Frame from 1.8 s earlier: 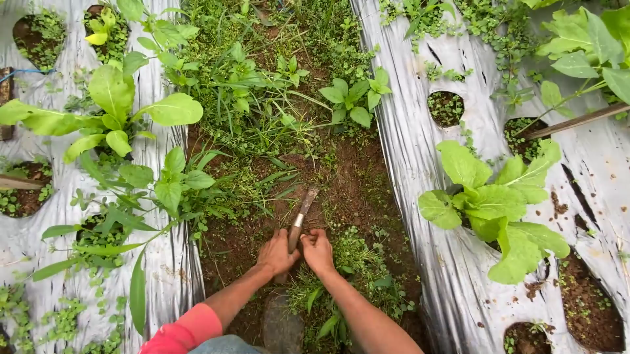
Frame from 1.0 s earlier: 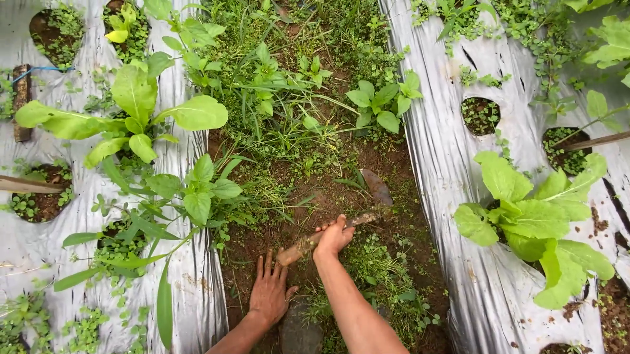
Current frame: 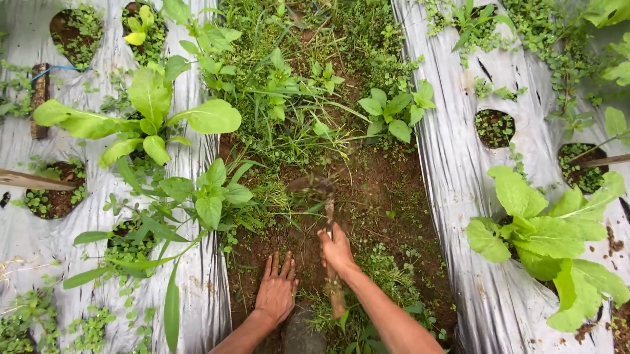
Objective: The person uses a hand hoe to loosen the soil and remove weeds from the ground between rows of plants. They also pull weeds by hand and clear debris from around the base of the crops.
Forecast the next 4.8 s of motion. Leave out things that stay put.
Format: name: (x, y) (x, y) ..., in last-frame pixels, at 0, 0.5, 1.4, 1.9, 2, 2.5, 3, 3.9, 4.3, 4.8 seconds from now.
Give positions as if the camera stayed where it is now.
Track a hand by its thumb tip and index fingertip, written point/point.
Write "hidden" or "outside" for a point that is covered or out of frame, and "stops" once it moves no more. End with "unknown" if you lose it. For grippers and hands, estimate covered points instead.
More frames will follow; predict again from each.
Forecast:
sickle-shaped hand hoe with wooden handle: (330, 236) (350, 210) (348, 247) (361, 219) (351, 222) (339, 250) (354, 243) (343, 284) (358, 272) (328, 226)
left hand: (298, 283)/(294, 260) (295, 284)/(296, 260) (294, 286)/(295, 260) (294, 285)/(296, 260) (294, 285)/(295, 261) (292, 284)/(295, 259) (295, 284)/(294, 265) (323, 253)/(341, 226) (298, 254)/(300, 227) (315, 280)/(316, 269)
right hand: (322, 232)/(333, 221) (341, 209)/(339, 209) (339, 246)/(337, 237) (352, 217)/(351, 219) (343, 223)/(341, 219) (331, 251)/(331, 241) (344, 240)/(343, 242) (334, 279)/(333, 284) (349, 267)/(347, 269) (323, 230)/(326, 223)

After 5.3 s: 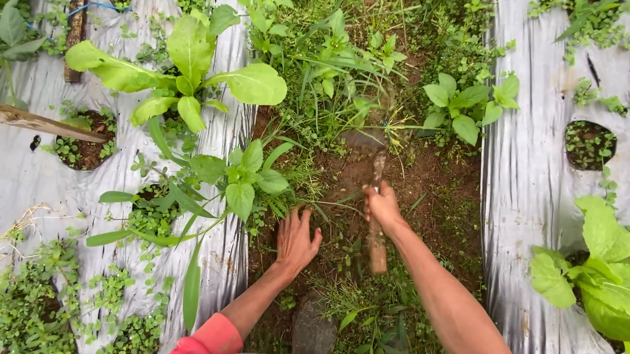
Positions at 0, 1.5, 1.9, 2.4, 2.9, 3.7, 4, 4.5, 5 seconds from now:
sickle-shaped hand hoe with wooden handle: (377, 192) (380, 247) (358, 219) (359, 224) (371, 258) (406, 218) (377, 180) (382, 182) (411, 193)
left hand: (316, 229)/(311, 211) (321, 236)/(322, 219) (323, 246)/(323, 241) (324, 251)/(324, 248) (330, 259)/(330, 257) (334, 262)/(331, 235) (336, 258)/(331, 230) stops
right hand: (366, 189)/(365, 190) (375, 250)/(371, 245) (351, 218)/(347, 215) (351, 225)/(350, 222) (363, 259)/(358, 258) (395, 214)/(395, 215) (368, 176)/(369, 176) (373, 181)/(373, 175) (401, 190)/(402, 191)

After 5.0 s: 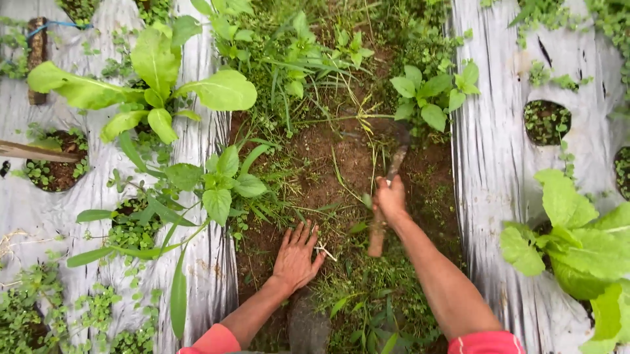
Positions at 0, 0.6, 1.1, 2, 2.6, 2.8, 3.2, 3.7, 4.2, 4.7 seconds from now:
sickle-shaped hand hoe with wooden handle: (389, 183) (385, 179) (385, 197) (358, 262) (352, 302) (352, 302) (352, 302) (352, 302) (352, 302) (356, 264)
left hand: (325, 252)/(317, 226) (324, 250)/(318, 225) (323, 250)/(317, 225) (319, 259)/(313, 237) (325, 222)/(311, 210) (331, 221)/(318, 207) (309, 201)/(302, 180) (318, 227)/(317, 205) (269, 249)/(274, 229) (261, 199)/(283, 180)
right hand: (379, 181)/(380, 181) (377, 174)/(377, 176) (375, 196)/(373, 198) (351, 263)/(353, 261) outside outside outside outside (345, 267)/(344, 263) (348, 261)/(360, 252)

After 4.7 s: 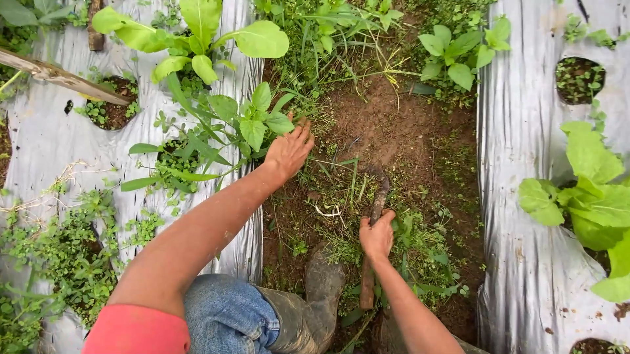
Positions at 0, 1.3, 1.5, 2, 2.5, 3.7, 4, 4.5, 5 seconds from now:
sickle-shaped hand hoe with wooden handle: (374, 225) (378, 167) (379, 172) (380, 170) (378, 169) (350, 178) (320, 177) (313, 176) (306, 178)
leafy weed clump with long grass blades: (252, 120) (252, 120) (252, 120) (252, 120) (252, 120) (234, 126) (196, 147) (223, 184) (231, 185)
left hand: (288, 153)/(309, 137) (293, 127)/(293, 126) (306, 148)/(299, 144) (303, 154)/(305, 135) (303, 167)/(303, 171) (278, 161)/(279, 140) (247, 156)/(248, 151) (255, 171)/(256, 165) (258, 172)/(260, 169)
right hand: (367, 222)/(379, 215) (379, 160)/(372, 167) (380, 164)/(374, 171) (381, 163)/(375, 170) (378, 163)/(372, 170) (350, 171)/(344, 177) (319, 169)/(313, 173) (309, 170)/(305, 177) (305, 169)/(300, 177)

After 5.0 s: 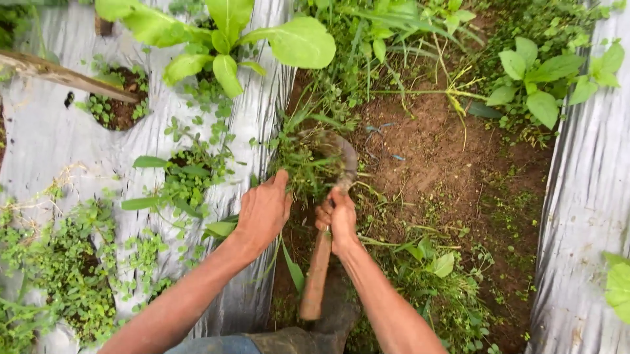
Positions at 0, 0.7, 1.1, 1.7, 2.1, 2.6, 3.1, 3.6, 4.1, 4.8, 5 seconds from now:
sickle-shaped hand hoe with wooden handle: (335, 204) (325, 217) (322, 219) (331, 224) (420, 215) stops
leafy weed clump with long grass blades: (251, 214) (253, 211) (251, 211) (260, 215) (288, 215) (351, 244) (320, 240) (310, 234) (315, 231) (309, 232) (312, 237)
left hand: (282, 196)/(285, 193) (286, 201)/(286, 194) (286, 197)/(289, 197) (300, 197)/(302, 196) (326, 200)/(329, 199) (371, 251)/(385, 256) (354, 245)/(354, 250) (352, 242)/(344, 248) (343, 248)/(341, 251) (337, 248)/(337, 250) (343, 253)/(344, 254)
right hand: (334, 192)/(328, 201) (323, 196)/(318, 205) (320, 204)/(318, 211) (334, 205)/(330, 212) (429, 195)/(429, 201) (289, 163)/(289, 116) (301, 150)/(298, 152) (290, 155)/(309, 143) (318, 174)/(327, 168) (337, 186)/(331, 179) (311, 205)/(335, 213)

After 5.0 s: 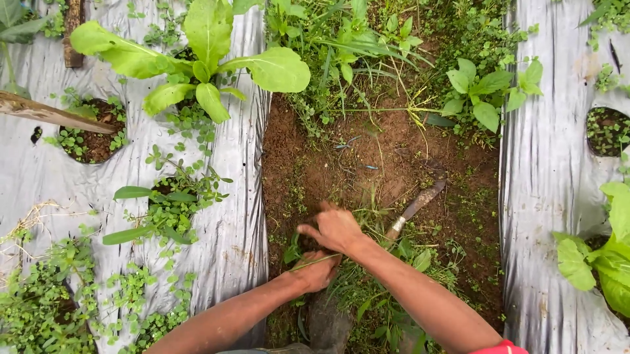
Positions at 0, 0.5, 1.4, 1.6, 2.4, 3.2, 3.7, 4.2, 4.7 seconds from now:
left hand: (332, 270)/(333, 271) (323, 272)/(329, 268) (538, 223)/(568, 197) (592, 221)/(607, 169) (584, 214)/(603, 165) (586, 221)/(600, 166) (590, 212)/(607, 165) (586, 213)/(600, 165) (578, 207)/(599, 165)
right hand: (298, 227)/(321, 232) (341, 233)/(334, 231) outside outside outside outside outside outside (617, 210)/(620, 195)

